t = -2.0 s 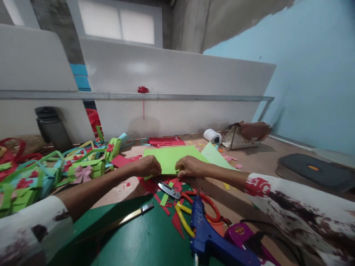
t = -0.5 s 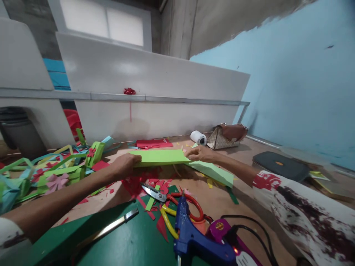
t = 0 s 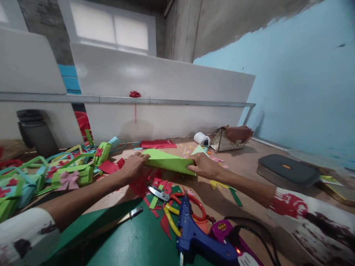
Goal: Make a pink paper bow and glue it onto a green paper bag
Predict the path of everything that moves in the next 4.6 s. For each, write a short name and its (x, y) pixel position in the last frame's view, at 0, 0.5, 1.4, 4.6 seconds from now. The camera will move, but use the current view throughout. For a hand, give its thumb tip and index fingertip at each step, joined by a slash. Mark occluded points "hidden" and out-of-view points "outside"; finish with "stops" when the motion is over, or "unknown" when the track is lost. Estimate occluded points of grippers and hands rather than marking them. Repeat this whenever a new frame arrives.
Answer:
lime green paper sheet: (168, 161) (170, 175) (166, 178) hidden
left hand: (151, 167)/(151, 160) (160, 174)/(159, 169) (157, 187)/(159, 175) unknown
right hand: (182, 168)/(181, 165) (168, 189)/(167, 179) (166, 169)/(170, 172) outside

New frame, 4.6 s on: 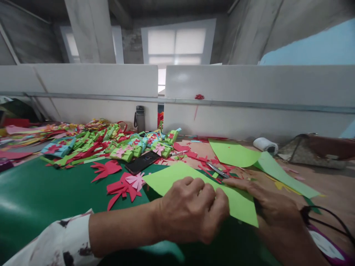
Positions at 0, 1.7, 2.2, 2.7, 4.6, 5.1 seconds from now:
lime green paper sheet: (200, 188) (271, 158) (257, 166) (245, 162) (205, 189) (203, 190)
right hand: (236, 196)/(225, 178) (264, 179)/(296, 156) (257, 175)/(282, 154) (242, 182)/(258, 158) unknown

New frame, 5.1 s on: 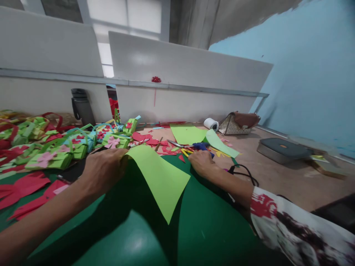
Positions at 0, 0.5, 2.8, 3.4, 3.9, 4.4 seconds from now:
lime green paper sheet: (160, 176) hidden (143, 190) (144, 199) (146, 209) (146, 212)

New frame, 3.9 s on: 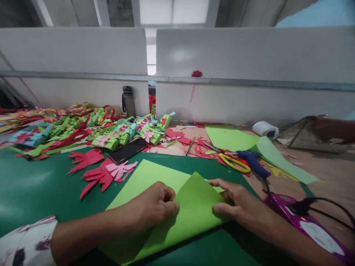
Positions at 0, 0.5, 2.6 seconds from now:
lime green paper sheet: (175, 211) (174, 213) (172, 204)
left hand: (182, 212)/(173, 219) (181, 201)/(174, 206) (159, 189)/(156, 193)
right hand: (212, 206)/(202, 185) (211, 206)/(203, 183) (224, 198)/(213, 185)

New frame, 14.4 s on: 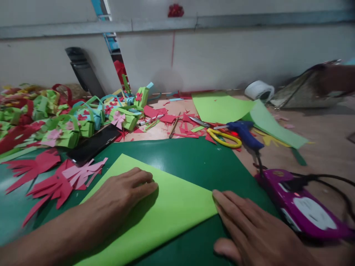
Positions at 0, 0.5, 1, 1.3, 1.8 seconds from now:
lime green paper sheet: (153, 207) (136, 204) (117, 215) (112, 217) (114, 217)
right hand: (220, 241)/(214, 209) (195, 255)/(195, 201) outside/(189, 211) outside/(187, 217) (219, 244)/(228, 199)

